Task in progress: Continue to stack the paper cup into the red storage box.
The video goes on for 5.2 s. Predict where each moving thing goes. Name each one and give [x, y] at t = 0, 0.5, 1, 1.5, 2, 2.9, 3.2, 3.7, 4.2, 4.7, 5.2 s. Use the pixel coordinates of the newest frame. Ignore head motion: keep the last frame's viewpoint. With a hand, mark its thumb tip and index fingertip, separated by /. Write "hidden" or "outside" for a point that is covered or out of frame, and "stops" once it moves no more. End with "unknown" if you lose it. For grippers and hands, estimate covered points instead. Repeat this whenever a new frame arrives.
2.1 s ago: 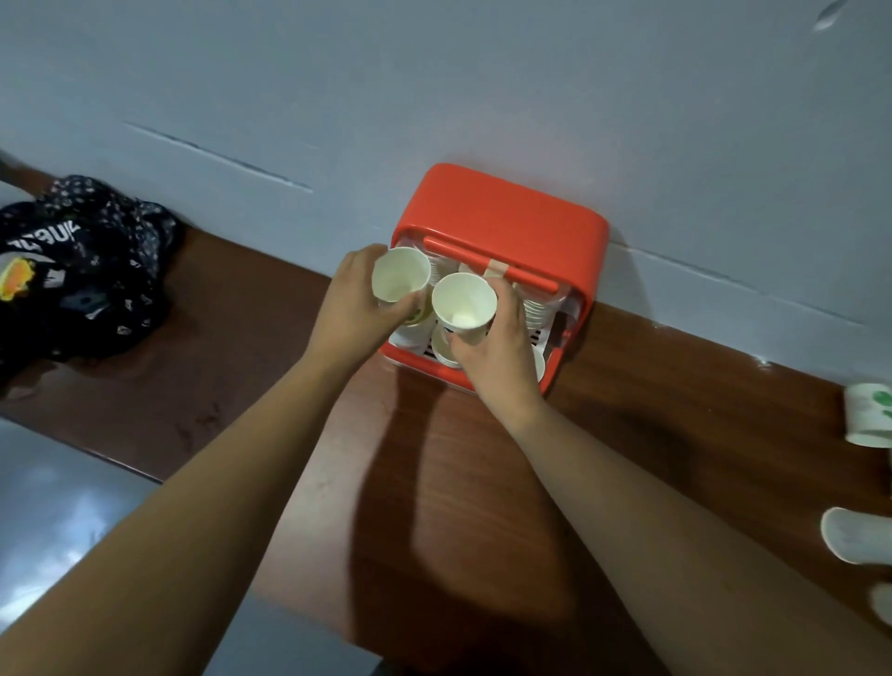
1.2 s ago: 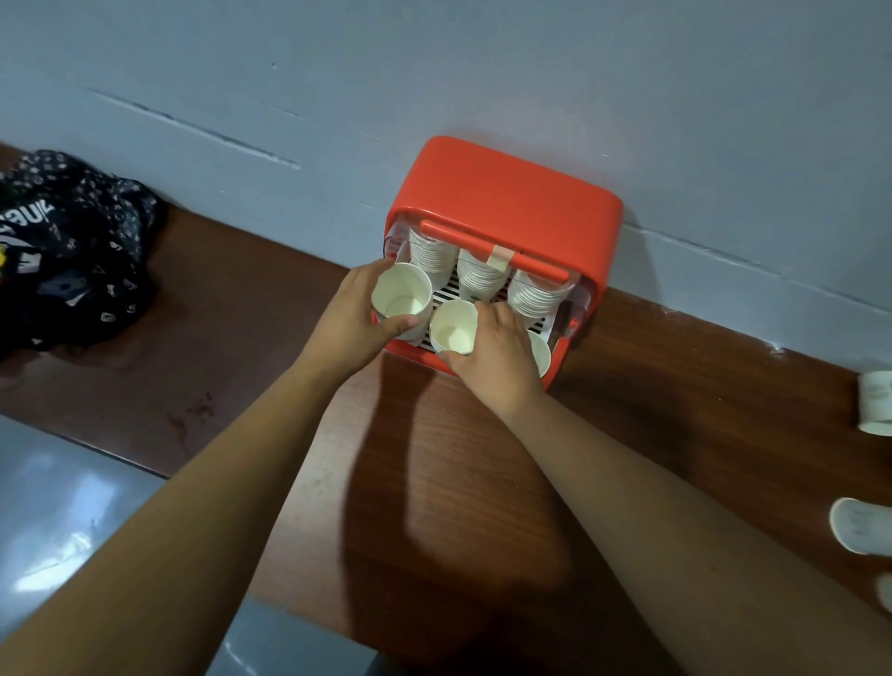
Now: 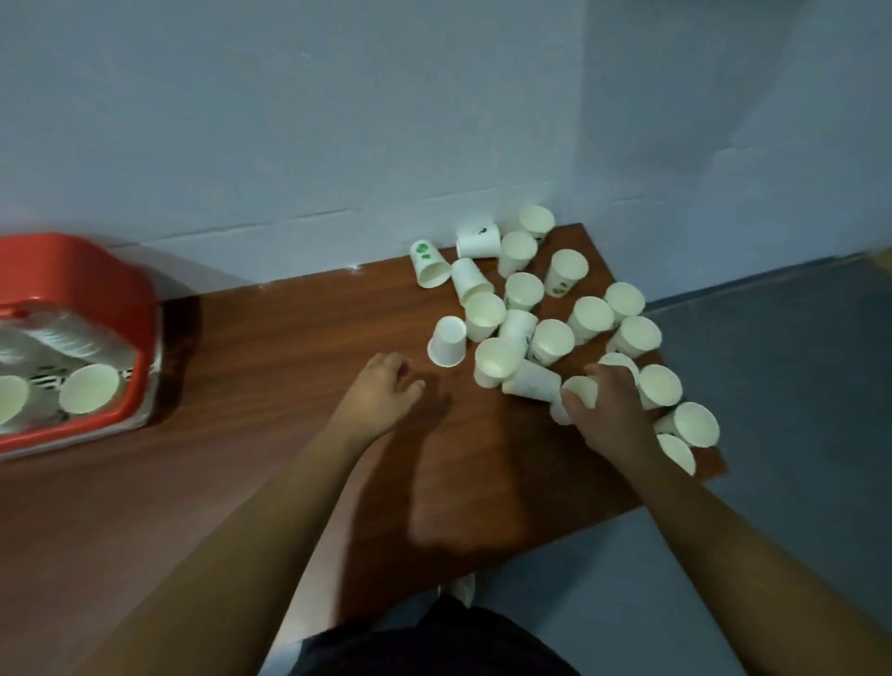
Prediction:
white paper cup with dark print: [496, 361] [498, 361] [493, 364] [469, 354] [198, 385] outside [30, 393] [9, 398] stops
white paper cup: [574, 399] [574, 399] [564, 396] [559, 375] [352, 363] [54, 378] [78, 389] [90, 388] stops
left hand: [421, 381]/[410, 375] [513, 375]/[501, 326] [507, 375]/[506, 334] [487, 363]/[472, 320] [208, 390]/[158, 365] outside [14, 413]/outside [9, 408]/[0, 390] [317, 315]/[307, 288] [461, 347]/[453, 312] [450, 353]/[449, 322]
right hand: [562, 392]/[581, 377] [585, 434]/[621, 399] [562, 407]/[574, 366] [552, 373]/[583, 336] [340, 351]/[368, 322] [29, 408]/[49, 352] [70, 417]/[74, 363] [100, 400]/[123, 357] [412, 318]/[431, 287] [478, 331]/[485, 285] [476, 316]/[481, 309]

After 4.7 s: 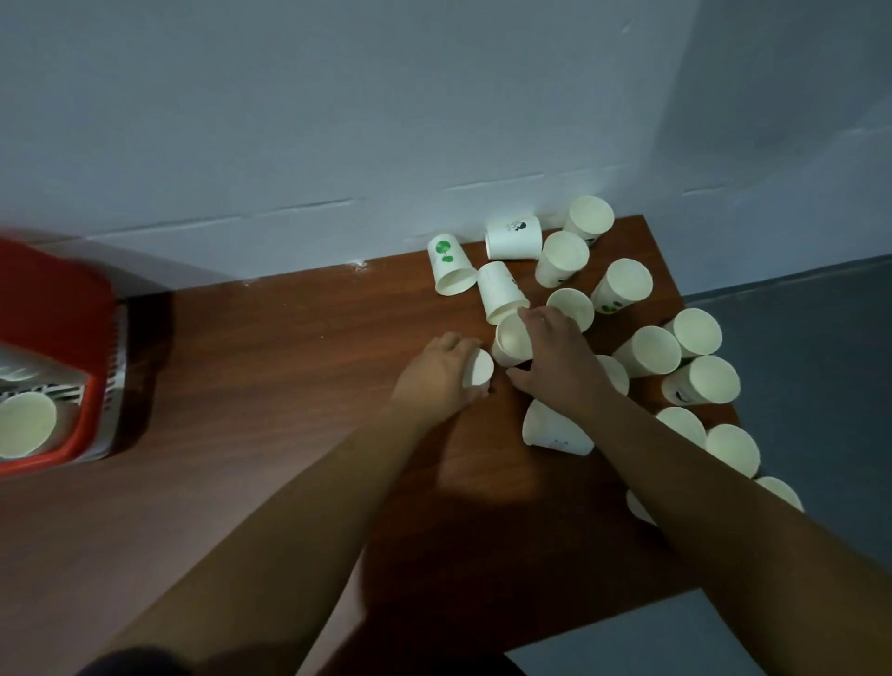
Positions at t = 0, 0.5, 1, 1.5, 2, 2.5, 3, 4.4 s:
white paper cup with faint print: [475, 368] [467, 382] [290, 394] outside outside outside outside outside
white paper cup: [511, 339] [507, 336] [362, 388] [70, 452] outside outside outside outside
left hand: [485, 391]/[477, 341] [470, 396]/[472, 353] [269, 419]/[238, 375] outside outside outside outside outside
right hand: [508, 373]/[522, 311] [507, 348]/[512, 337] [361, 392]/[362, 388] [9, 448]/[51, 452] outside outside outside outside

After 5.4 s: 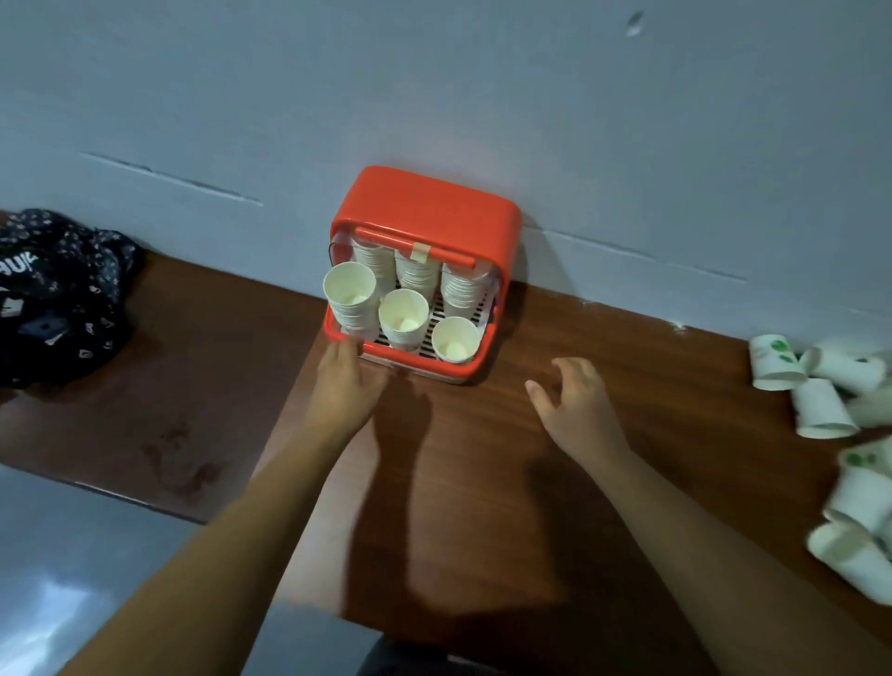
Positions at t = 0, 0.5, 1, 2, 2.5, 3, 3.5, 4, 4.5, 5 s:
white paper cup with small print: [850, 557] [850, 557] [850, 557] [751, 507] [508, 428] [399, 298] [417, 308] [415, 306] [403, 311] [403, 311]
white paper cup with blue logo: outside outside outside [856, 525] [637, 431] [481, 310] [458, 333] [454, 338] stops
left hand: [384, 371]/[368, 348] [718, 487]/[684, 446] outside/[874, 535] [774, 534]/[760, 538] [541, 456]/[501, 409] [417, 325]/[399, 270] [414, 341]/[411, 289] [411, 337]/[406, 294] [598, 384]/[593, 362] [778, 378]/[786, 350]
right hand: [530, 379]/[554, 355] outside outside outside [672, 455]/[682, 454] [487, 327]/[494, 315] [455, 351]/[465, 318] [457, 349]/[471, 315] [730, 405]/[747, 385] [838, 408]/[863, 402]

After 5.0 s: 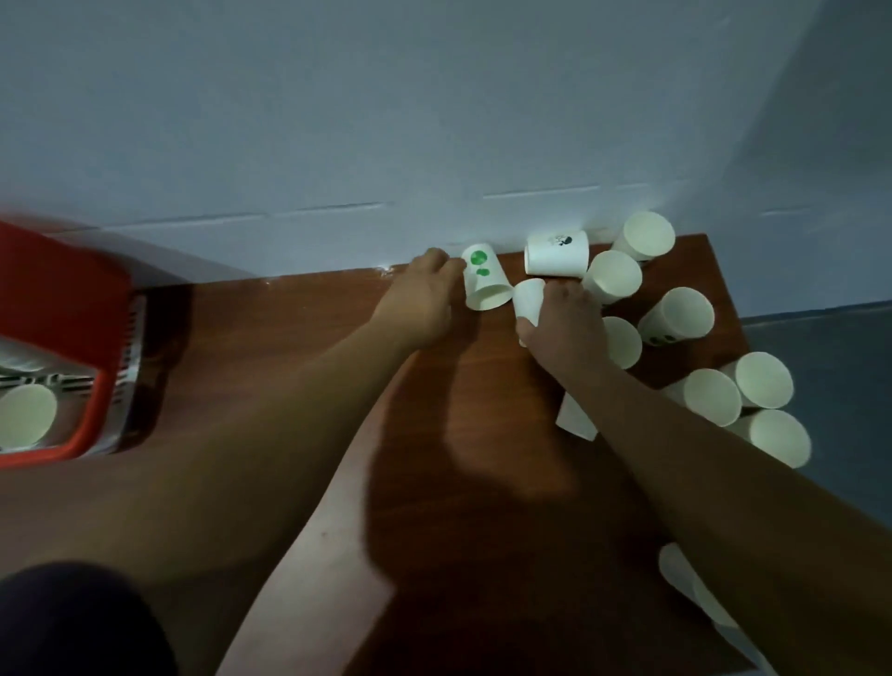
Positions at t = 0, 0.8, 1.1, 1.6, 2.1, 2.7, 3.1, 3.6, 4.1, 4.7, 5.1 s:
white paper cup with green leaves: [485, 276] [422, 323] [379, 344] [132, 439] outside outside outside outside outside stops
white paper cup with dark logo: [530, 305] [469, 342] [444, 338] [251, 376] [59, 403] outside [10, 415] stops
white paper cup: [786, 675] [786, 675] [786, 675] [786, 675] [786, 675] [786, 675] [786, 675] [786, 675] [786, 675] [786, 675] [740, 601]
left hand: [449, 307]/[456, 267] [401, 336]/[431, 297] [387, 375]/[356, 348] [139, 456]/[97, 408] outside outside outside outside [75, 479]/[66, 446] [581, 458]/[563, 423] [652, 407]/[568, 385]
right hand: [521, 316]/[549, 297] [466, 366]/[480, 321] [437, 366]/[457, 324] [232, 405]/[237, 336] [23, 454]/[66, 380] outside outside outside [235, 446]/[271, 393] [730, 553]/[770, 529] [676, 601]/[731, 564]

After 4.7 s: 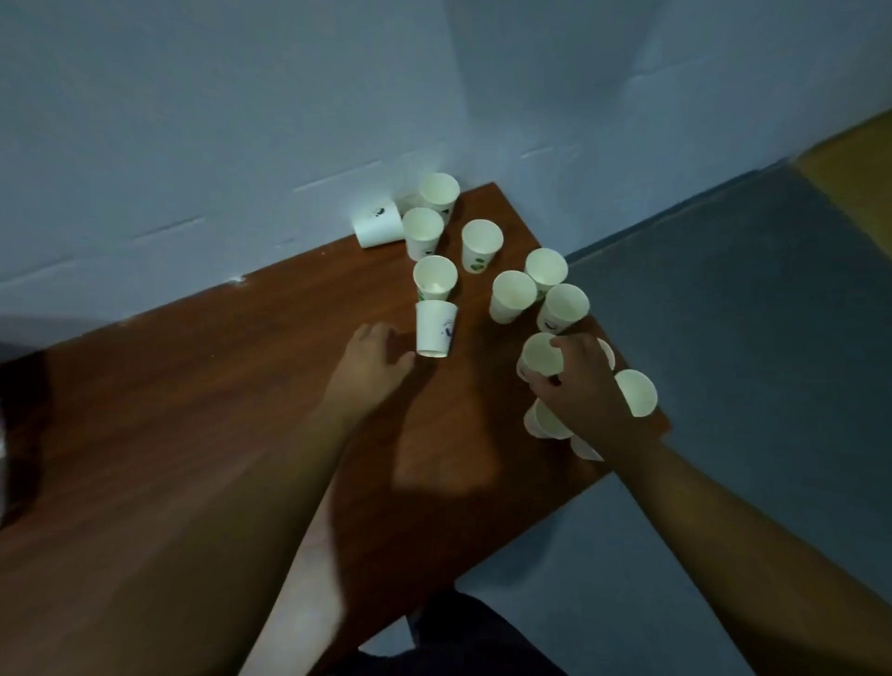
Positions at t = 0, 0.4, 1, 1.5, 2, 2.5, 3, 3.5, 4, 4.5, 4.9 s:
white paper cup with blue print: [435, 328] [435, 328] [391, 344] outside outside outside outside outside outside outside outside
white paper cup: [545, 421] [546, 410] [467, 383] [122, 444] outside outside outside outside outside outside outside
left hand: [413, 352]/[399, 336] [465, 305]/[416, 320] [404, 339]/[382, 325] outside outside outside outside outside outside outside [298, 480]/[278, 442]
right hand: [529, 375]/[552, 352] [526, 436]/[557, 396] [456, 403]/[471, 351] [126, 461]/[130, 391] outside outside outside outside outside [64, 504]/[93, 450] [416, 444]/[431, 396]

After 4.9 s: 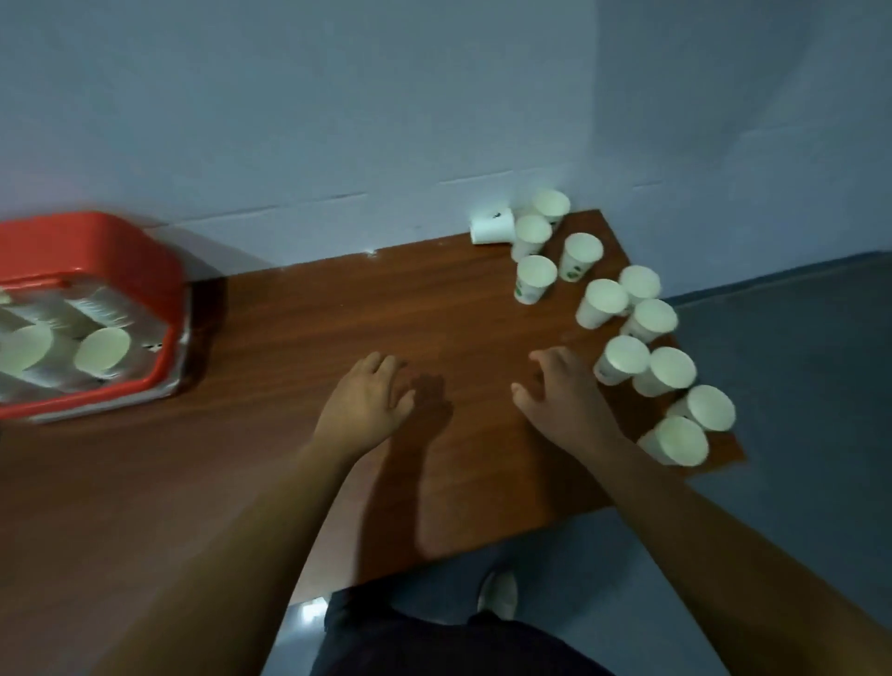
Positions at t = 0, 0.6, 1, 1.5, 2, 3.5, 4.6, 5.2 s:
white paper cup: [622, 360] [622, 360] [625, 362] [590, 348] [388, 306] outside outside hidden
white paper cup: [675, 442] [675, 442] [676, 438] [645, 411] [500, 302] [48, 349] [68, 352] hidden
left hand: [412, 391]/[400, 362] [642, 390]/[630, 336] [638, 397]/[627, 337] [602, 365]/[586, 324] [399, 328]/[377, 276] outside [205, 405]/[191, 387] [543, 310]/[520, 289]
right hand: [513, 383]/[530, 351] [672, 460]/[716, 435] [656, 457]/[696, 431] [627, 431]/[663, 390] [486, 326]/[516, 271] [76, 376]/[88, 325] [364, 358]/[391, 330] [680, 340]/[698, 315]

